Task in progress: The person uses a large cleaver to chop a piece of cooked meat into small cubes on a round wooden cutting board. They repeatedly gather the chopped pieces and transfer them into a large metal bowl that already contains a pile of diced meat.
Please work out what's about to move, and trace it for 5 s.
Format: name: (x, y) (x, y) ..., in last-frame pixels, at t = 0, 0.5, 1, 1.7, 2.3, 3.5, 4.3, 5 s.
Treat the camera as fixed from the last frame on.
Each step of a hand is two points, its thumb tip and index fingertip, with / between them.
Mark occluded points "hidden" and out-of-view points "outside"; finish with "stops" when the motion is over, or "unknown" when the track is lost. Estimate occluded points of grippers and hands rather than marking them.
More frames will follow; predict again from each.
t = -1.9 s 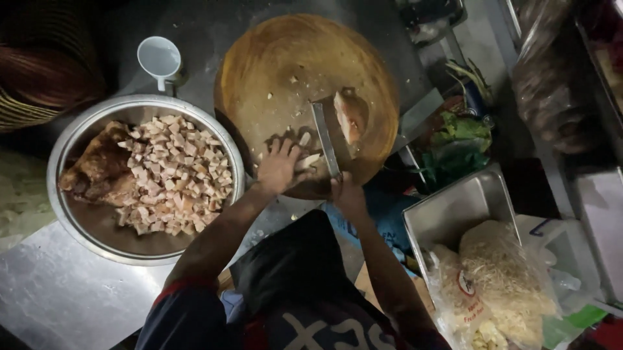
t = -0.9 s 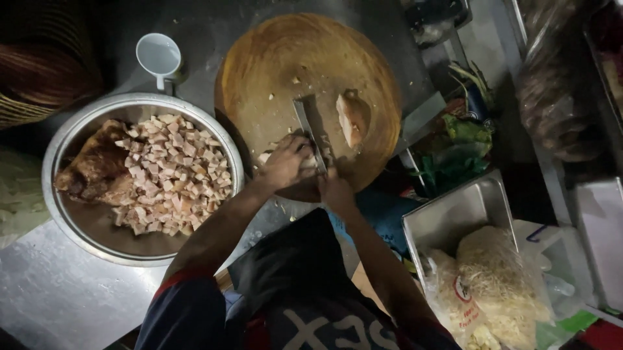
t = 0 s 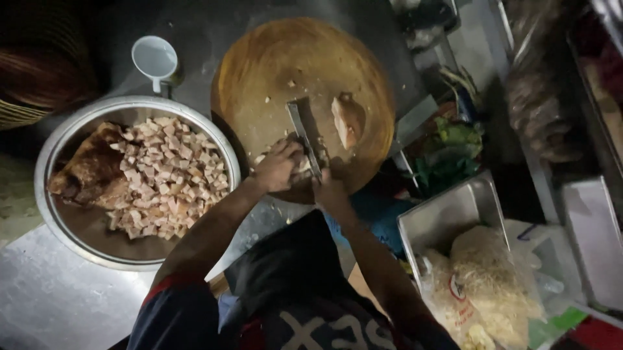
steel cleaver: (305, 139) (315, 167) (313, 167) (324, 157) (303, 156) (304, 161) (286, 140) (306, 160)
right hand: (309, 180)/(318, 181) (327, 208)/(334, 205) (327, 205)/(333, 200) (331, 199)/(338, 194) (317, 193)/(325, 193) (321, 197)/(328, 187) (297, 181)/(308, 173) (321, 196)/(333, 197)

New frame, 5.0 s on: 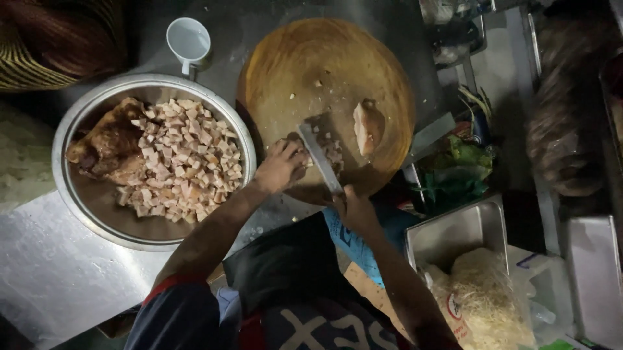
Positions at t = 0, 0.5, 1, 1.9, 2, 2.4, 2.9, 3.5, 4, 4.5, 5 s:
steel cleaver: (320, 159) (307, 151) (292, 131) (349, 152) (343, 160) (347, 183) (324, 193) (252, 189) (315, 180) (338, 173) (332, 167)
bunch of cooked meat strips: (296, 157) (293, 157) (287, 153) (292, 116) (294, 117) (294, 117) (294, 117) (294, 117) (294, 117) (311, 128) (313, 157)
handful of diced meat: (331, 154) (331, 154) (331, 154) (331, 154) (336, 158) (342, 165) (330, 157) (170, 205) hidden hidden hidden
left hand: (306, 170)/(304, 160) (304, 171)/(303, 157) (302, 167)/(298, 153) (310, 142)/(304, 115) (335, 150)/(328, 138) (361, 179)/(353, 157) (339, 164)/(342, 152) (165, 179)/(165, 175) (242, 131)/(230, 124) (325, 149)/(319, 127) (319, 171)/(319, 160)
right hand: (330, 197)/(342, 199) (321, 193)/(336, 184) (301, 179)/(314, 172) (346, 192)/(353, 188) (343, 199)/(349, 194) (333, 217)/(333, 217) (310, 214)/(315, 206) (281, 234)/(280, 223) (325, 227)/(324, 216) (332, 214)/(338, 205) (334, 207)/(339, 202)

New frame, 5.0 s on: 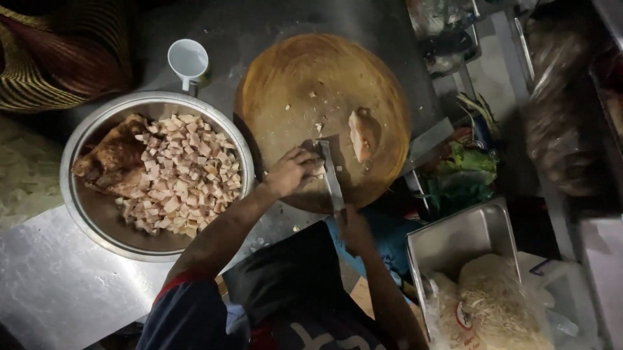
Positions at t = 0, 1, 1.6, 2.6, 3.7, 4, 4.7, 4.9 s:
steel cleaver: (331, 175) (316, 151) (326, 162) (311, 152) (313, 162) (302, 143) (319, 162) (304, 156)
bunch of cooked meat strips: (311, 165) (308, 168) (307, 164) (302, 165) (300, 166) stops
left hand: (318, 178)/(317, 168) (315, 174)/(317, 164) (315, 169)/(311, 155) (311, 169)/(308, 159) (306, 172)/(306, 163) (304, 175)/(305, 165) stops
right hand: (334, 214)/(340, 210) (317, 189)/(324, 193) (333, 202)/(340, 204) (313, 189)/(322, 193) (323, 198)/(332, 207) (308, 189)/(314, 182) (328, 200)/(338, 201) (315, 199)/(324, 195)

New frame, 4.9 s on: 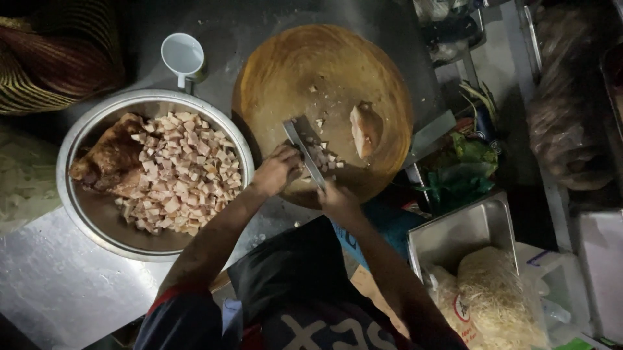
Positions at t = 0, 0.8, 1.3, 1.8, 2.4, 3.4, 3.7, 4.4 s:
steel cleaver: (304, 154) (296, 137) (310, 164) (297, 150) (302, 168) (329, 142) (346, 169) (283, 192)
handful of diced meat: (324, 157) (324, 157) (324, 157) (324, 157) (324, 157) (332, 160) (336, 166) (266, 190)
left hand: (303, 170)/(301, 162) (302, 178)/(300, 167) (303, 178)/(301, 174) (303, 180)/(298, 173) (302, 181)/(301, 173) (332, 176)/(317, 117) (339, 189)/(341, 150) (274, 175)/(279, 171)
right hand: (315, 197)/(324, 193) (303, 181)/(312, 176) (319, 205)/(328, 194) (308, 192)/(316, 188) (310, 213)/(319, 208) (337, 187)/(341, 176) (349, 208)/(348, 205) (291, 230)/(294, 216)

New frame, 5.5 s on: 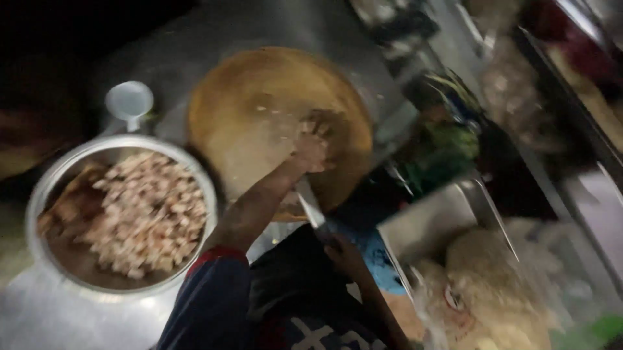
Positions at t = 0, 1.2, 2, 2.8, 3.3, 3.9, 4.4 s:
steel cleaver: (309, 200) (313, 204) (302, 183) (297, 177) (277, 159) (283, 176) (282, 173)
chunk of cooked meat: (315, 131) (260, 160) (276, 181) (272, 173) (269, 174) (271, 177) (270, 179)
left hand: (327, 166)/(323, 147) (268, 189)/(250, 154) (272, 184)/(274, 166) (277, 188)/(265, 165) (275, 182)/(266, 162) (275, 184)/(268, 163) (271, 187)/(264, 163)
right hand: (323, 245)/(332, 233) (318, 248)/(328, 236) (311, 226)/(319, 224) (316, 216)/(324, 209) (294, 192)/(302, 178) (298, 219)/(311, 215) (299, 210)/(303, 204)

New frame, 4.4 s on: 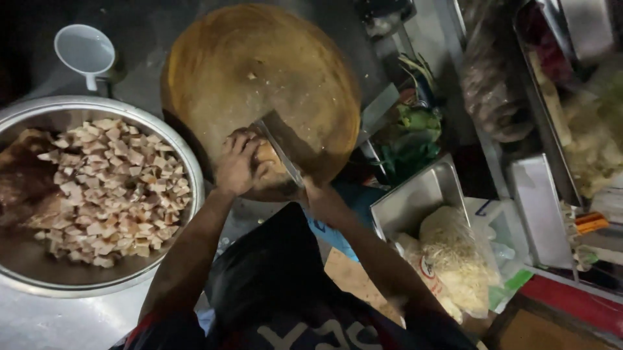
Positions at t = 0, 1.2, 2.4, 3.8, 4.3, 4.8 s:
steel cleaver: (280, 153) (262, 133) (271, 152) (247, 127) (270, 139) (272, 156)
left hand: (267, 167)/(260, 141) (264, 162)/(259, 142) (263, 166)/(261, 145) (261, 169)/(253, 152) (267, 167)/(262, 148) (264, 167)/(259, 152)
right hand: (299, 192)/(302, 185) (278, 178)/(279, 148) (285, 197)/(289, 189) (273, 171)/(273, 162) (282, 178)/(291, 172) (286, 206)/(293, 195)

